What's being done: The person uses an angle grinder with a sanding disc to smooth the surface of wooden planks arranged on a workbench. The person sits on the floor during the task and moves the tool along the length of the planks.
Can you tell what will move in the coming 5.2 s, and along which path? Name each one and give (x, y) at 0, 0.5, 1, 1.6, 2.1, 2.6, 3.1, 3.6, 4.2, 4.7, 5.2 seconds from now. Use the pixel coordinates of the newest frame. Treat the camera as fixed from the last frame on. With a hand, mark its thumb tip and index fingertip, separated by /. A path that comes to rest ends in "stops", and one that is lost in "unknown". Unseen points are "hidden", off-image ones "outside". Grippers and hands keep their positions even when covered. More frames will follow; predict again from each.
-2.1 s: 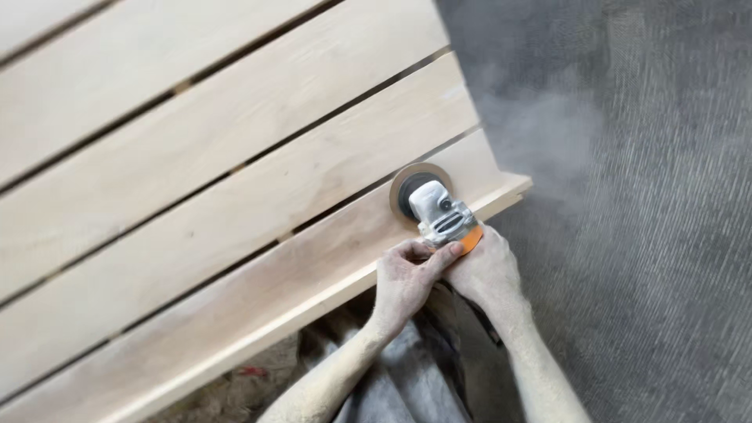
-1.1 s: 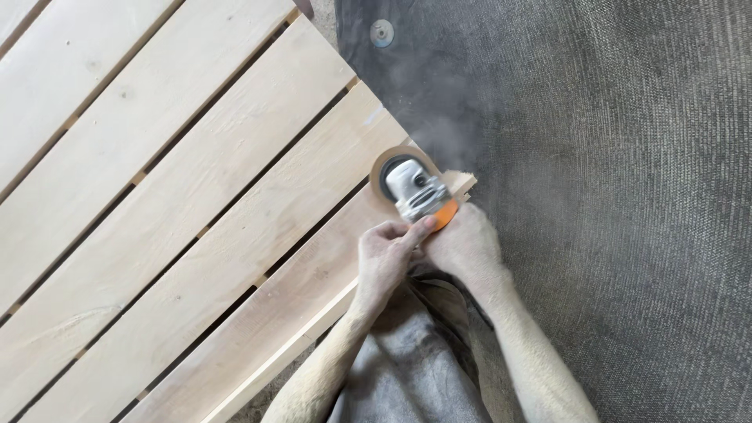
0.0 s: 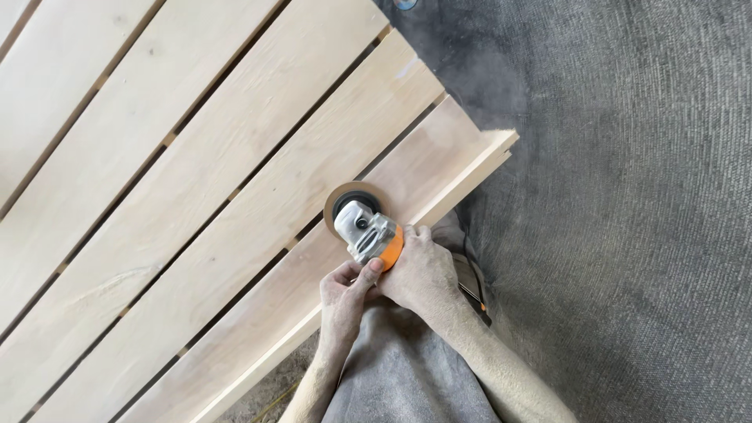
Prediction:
orange angle grinder with sanding disc: (378, 242) (448, 185) (366, 259) (443, 204) (474, 174) (489, 165) (477, 175) (477, 172) (340, 287) (388, 247) (322, 289)
left hand: (376, 263)/(379, 275) (445, 202)/(437, 219) (364, 277)/(364, 290) (442, 223)/(433, 237) (476, 186)/(461, 206) (489, 178)/(469, 198) (475, 186)/(459, 204) (475, 187)/(467, 198) (335, 313)/(341, 312) (373, 273)/(387, 270) (305, 321)/(320, 313)
right hand: (373, 280)/(412, 234) (439, 214)/(464, 201) (357, 286)/(393, 251) (428, 229)/(457, 212) (461, 202)/(485, 193) (470, 201)/(499, 185) (462, 209)/(489, 189) (471, 192)/(483, 189) (341, 321)/(366, 274) (396, 256)/(403, 243) (333, 308)/(348, 294)

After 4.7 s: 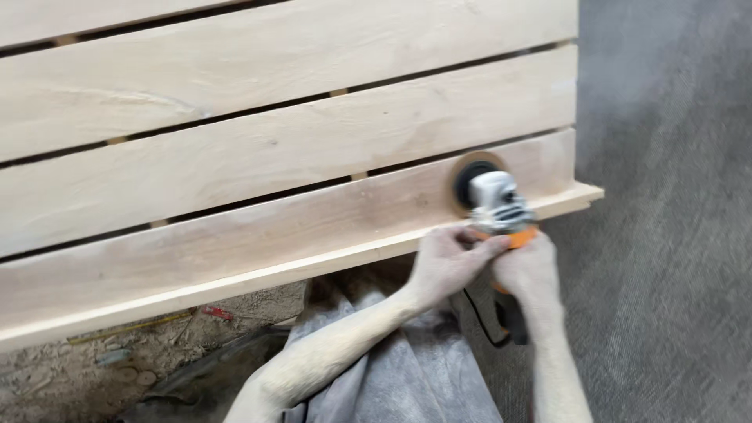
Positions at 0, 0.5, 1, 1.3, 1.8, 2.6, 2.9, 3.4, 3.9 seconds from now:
orange angle grinder with sanding disc: (504, 224) (415, 230) (358, 292) (400, 317) (513, 294) (597, 280) (496, 297) (231, 353) (370, 330)
left hand: (505, 240)/(495, 244) (405, 252)/(398, 252) (351, 321)/(345, 318) (399, 336)/(387, 340) (518, 317)/(485, 319) (615, 297)/(574, 300) (499, 318)/(473, 317) (216, 389)/(227, 378) (362, 357)/(350, 351)
right hand: (495, 237)/(502, 228) (406, 254)/(423, 248) (350, 316)/(375, 292) (388, 340)/(416, 305) (494, 314)/(514, 299) (583, 284)/(587, 283) (480, 307)/(493, 305) (230, 376)/(263, 354) (355, 346)/(380, 333)

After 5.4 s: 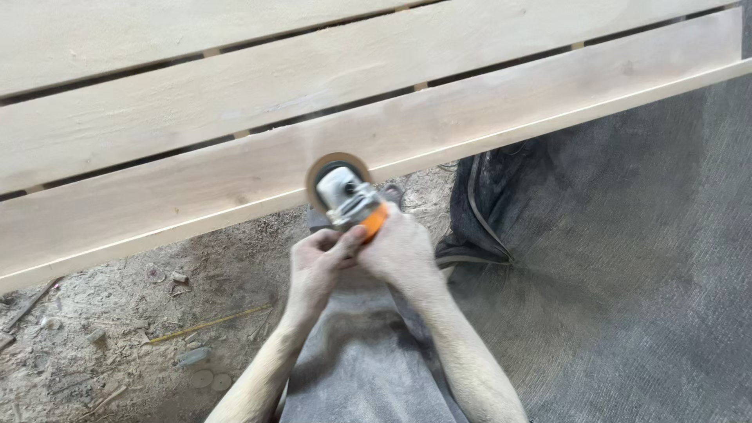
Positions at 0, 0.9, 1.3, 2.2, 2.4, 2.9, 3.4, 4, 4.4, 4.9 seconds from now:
orange angle grinder with sanding disc: (358, 214) (468, 188) (192, 256) (314, 235) (190, 271) outside outside (24, 327) outside outside
left hand: (356, 235)/(354, 243) (465, 194)/(452, 218) (179, 281)/(194, 283) (290, 248)/(296, 265) (155, 289)/(173, 298) outside outside outside/(18, 351) outside outside
right hand: (354, 236)/(378, 220) (457, 206)/(467, 203) (181, 276)/(214, 259) (316, 248)/(329, 243) (191, 285)/(212, 278) outside outside (27, 329)/(58, 318) outside outside

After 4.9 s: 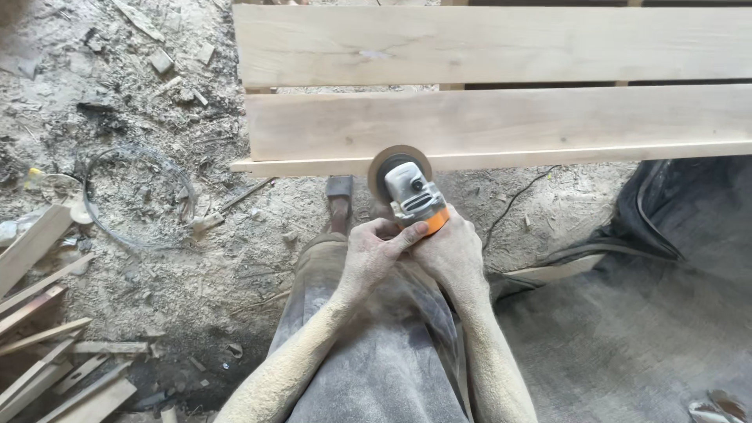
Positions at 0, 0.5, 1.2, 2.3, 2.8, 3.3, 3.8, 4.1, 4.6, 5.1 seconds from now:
orange angle grinder with sanding disc: (421, 211) (490, 208) (337, 198) (338, 201) (482, 202) (629, 201) outside outside (730, 79) (480, 75)
left hand: (421, 231)/(410, 237) (491, 221)/(468, 229) (338, 218)/(339, 221) (340, 221)/(343, 227) (485, 219)/(466, 227) (639, 214)/(596, 224) outside/(737, 185) (663, 144)/(640, 127) (694, 152)/(671, 144) (557, 75)/(526, 70)
right hand: (402, 235)/(430, 218) (468, 226)/(483, 220) (318, 226)/(343, 208) (319, 231)/(341, 209) (469, 224)/(486, 213) (609, 217)/(617, 216) (748, 202)/(746, 203) outside (730, 101)/(691, 90) (500, 100)/(464, 98)

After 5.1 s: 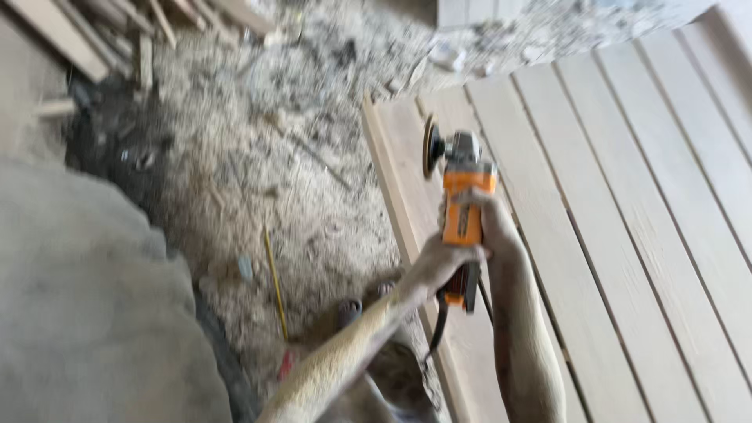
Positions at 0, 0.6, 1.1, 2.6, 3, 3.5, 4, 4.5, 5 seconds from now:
orange angle grinder with sanding disc: (466, 195) (436, 123) (424, 114) (449, 168) (458, 191) (470, 223) (484, 262) (496, 301) (514, 345)
left hand: (484, 251)/(479, 242) (463, 151)/(451, 151) (453, 141)/(446, 146) (478, 194)/(474, 202) (487, 221)/(482, 227) (501, 252)/(493, 257) (515, 291)/(506, 296) (529, 332)/(520, 336) (548, 378)/(537, 381)
right hand: (456, 204)/(449, 191) (430, 114)/(420, 117) (416, 106)/(407, 117) (440, 161)/(429, 167) (449, 185)/(438, 189) (459, 215)/(448, 217) (475, 254)/(462, 256) (486, 291)/(472, 291) (504, 337)/(488, 332)

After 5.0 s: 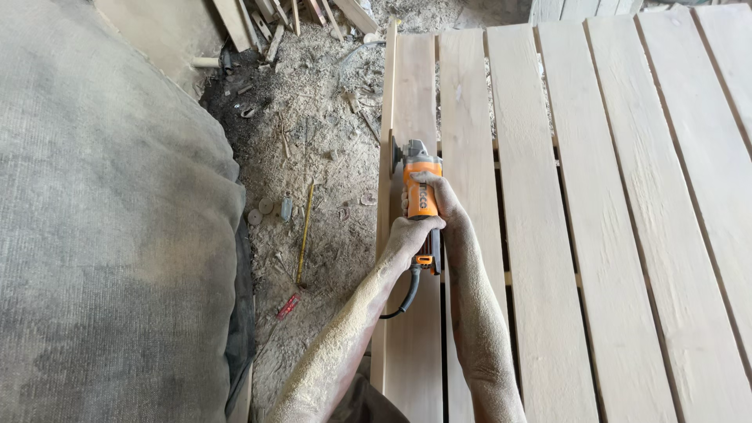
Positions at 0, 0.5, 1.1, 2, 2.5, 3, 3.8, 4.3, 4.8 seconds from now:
orange angle grinder with sanding disc: (422, 187) (422, 249) (423, 303) outside outside outside outside outside outside
left hand: (443, 222)/(436, 229) (445, 291)/(438, 298) (448, 353)/(440, 356) outside outside outside outside outside outside
right hand: (413, 176)/(407, 180) (414, 235)/(406, 234) (415, 290)/(405, 282) (418, 410)/(409, 386) outside outside outside outside outside

